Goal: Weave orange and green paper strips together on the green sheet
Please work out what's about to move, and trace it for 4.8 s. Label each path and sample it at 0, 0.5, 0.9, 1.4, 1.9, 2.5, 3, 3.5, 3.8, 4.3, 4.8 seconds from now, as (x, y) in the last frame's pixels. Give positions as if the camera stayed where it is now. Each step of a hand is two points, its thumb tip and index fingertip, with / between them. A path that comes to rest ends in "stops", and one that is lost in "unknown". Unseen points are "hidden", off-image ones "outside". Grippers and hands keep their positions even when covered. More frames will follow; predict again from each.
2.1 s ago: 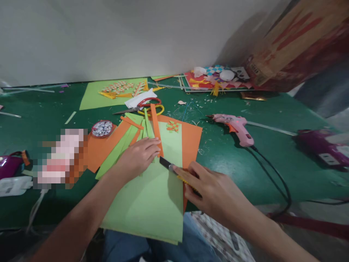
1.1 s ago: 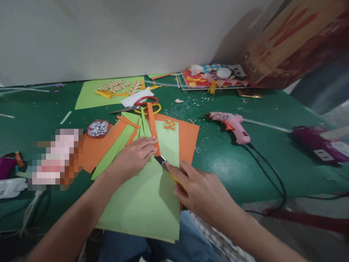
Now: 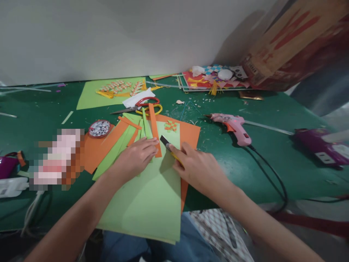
yellow utility knife: (174, 153) (186, 168) (184, 177) (185, 179) (182, 177) (176, 172) (175, 167) (172, 163) (172, 159) (171, 163) (170, 165)
orange paper strip: (154, 130) (154, 131) (154, 131) (154, 131) (154, 130) (154, 136) (154, 135) (154, 136) (155, 135) (156, 144) (156, 148)
left hand: (155, 152)/(160, 151) (161, 159)/(159, 151) (161, 157)/(159, 151) (161, 159)/(159, 151) (161, 159)/(159, 151) (160, 156)/(159, 154) (162, 161)/(157, 148) (161, 160)/(157, 148) (162, 160)/(158, 148) (162, 156)/(159, 155) (164, 165)/(157, 147)
right hand: (180, 160)/(170, 146) (192, 172)/(180, 159) (193, 181)/(177, 167) (193, 182)/(176, 169) (189, 181)/(173, 167) (182, 176)/(167, 161) (180, 170)/(167, 156) (176, 166)/(165, 153) (173, 161)/(164, 148) (177, 169)/(165, 155) (178, 170)/(165, 157)

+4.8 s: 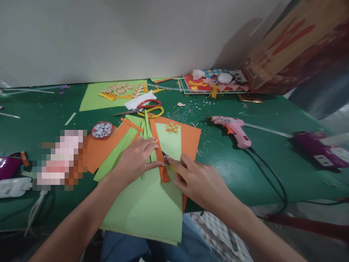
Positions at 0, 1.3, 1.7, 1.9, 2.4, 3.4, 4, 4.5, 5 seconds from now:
yellow utility knife: (172, 166) (170, 162) (170, 155) (170, 155) (169, 161) (163, 144) (162, 142) (162, 135) (180, 145)
orange paper strip: (158, 149) (160, 158) (159, 158) (160, 158) (161, 167) stops
left hand: (166, 165)/(159, 148) (165, 162)/(159, 144) (164, 161)/(158, 143) (165, 163)/(159, 144) (164, 161)/(156, 142) (159, 158)/(157, 141) stops
right hand: (180, 171)/(167, 158) (177, 166)/(166, 152) (173, 157)/(164, 145) (173, 159)/(165, 146) (176, 165)/(164, 152) (168, 151)/(160, 139) (168, 148)/(159, 136) (168, 143)/(162, 132) (165, 206)/(157, 180)

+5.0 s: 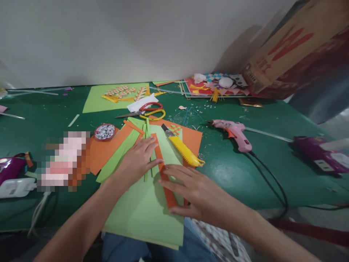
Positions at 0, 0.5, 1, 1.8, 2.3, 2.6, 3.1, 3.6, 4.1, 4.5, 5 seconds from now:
orange paper strip: (162, 169) (162, 167) (168, 155) (162, 142) (159, 139) (159, 137) (180, 115) (152, 148) (142, 148) (147, 169) (147, 169)
orange paper strip: hidden hidden hidden (167, 137) (164, 141) (163, 141) (188, 118) (162, 140) (159, 145) (158, 139) (155, 137)
left hand: (164, 160)/(159, 145) (164, 159)/(159, 146) (164, 160)/(169, 160) (159, 147)/(155, 153) (154, 142)/(151, 147) (148, 136)/(148, 143) (143, 134)/(144, 142) (140, 141)/(149, 137) (152, 138)/(152, 145) (149, 139)/(150, 133) (158, 144)/(151, 148)
right hand: (167, 208)/(159, 182) (171, 185)/(164, 176) (174, 155)/(175, 165) (155, 142)/(165, 154) (155, 143)/(167, 155) (157, 142)/(169, 153) (187, 98)/(188, 109) (155, 123)/(161, 130) (151, 125)/(159, 135) (156, 120)/(161, 130) (154, 123)/(158, 130)

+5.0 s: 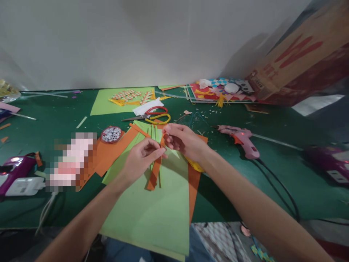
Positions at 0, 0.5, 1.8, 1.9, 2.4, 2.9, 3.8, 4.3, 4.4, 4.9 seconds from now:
orange paper strip: (163, 141) (158, 149) (156, 151) (156, 151) (158, 147) (156, 145) (152, 150) (153, 148) stops
left hand: (166, 148)/(159, 151) (162, 146)/(156, 151) (168, 151)/(164, 152) (167, 150)/(163, 153) (163, 147)/(161, 155) (159, 147)/(160, 155) (159, 148)/(160, 154) (159, 147)/(158, 156) (159, 147)/(159, 156) (158, 146)/(156, 158)
right hand: (163, 128)/(166, 135) (163, 130)/(158, 133) (156, 140)/(160, 144) (156, 140)/(161, 145) (157, 136)/(169, 142) (154, 139)/(159, 142) (152, 139)/(164, 147) (153, 139)/(161, 146) (152, 140)/(162, 147) (154, 138)/(156, 142)

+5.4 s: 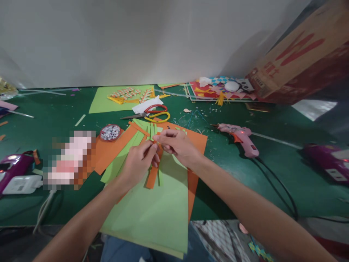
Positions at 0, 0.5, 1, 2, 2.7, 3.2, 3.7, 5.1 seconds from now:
orange paper strip: (153, 143) (153, 143) (155, 143) (156, 143) (156, 143) (156, 143) (157, 141) (159, 137)

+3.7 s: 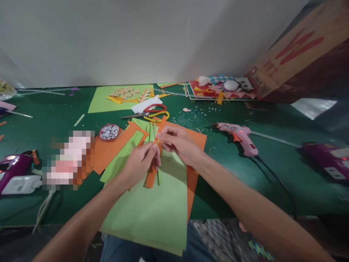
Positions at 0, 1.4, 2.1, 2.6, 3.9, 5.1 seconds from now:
orange paper strip: (156, 140) (158, 137) (159, 134) (161, 131) (165, 121) (173, 113)

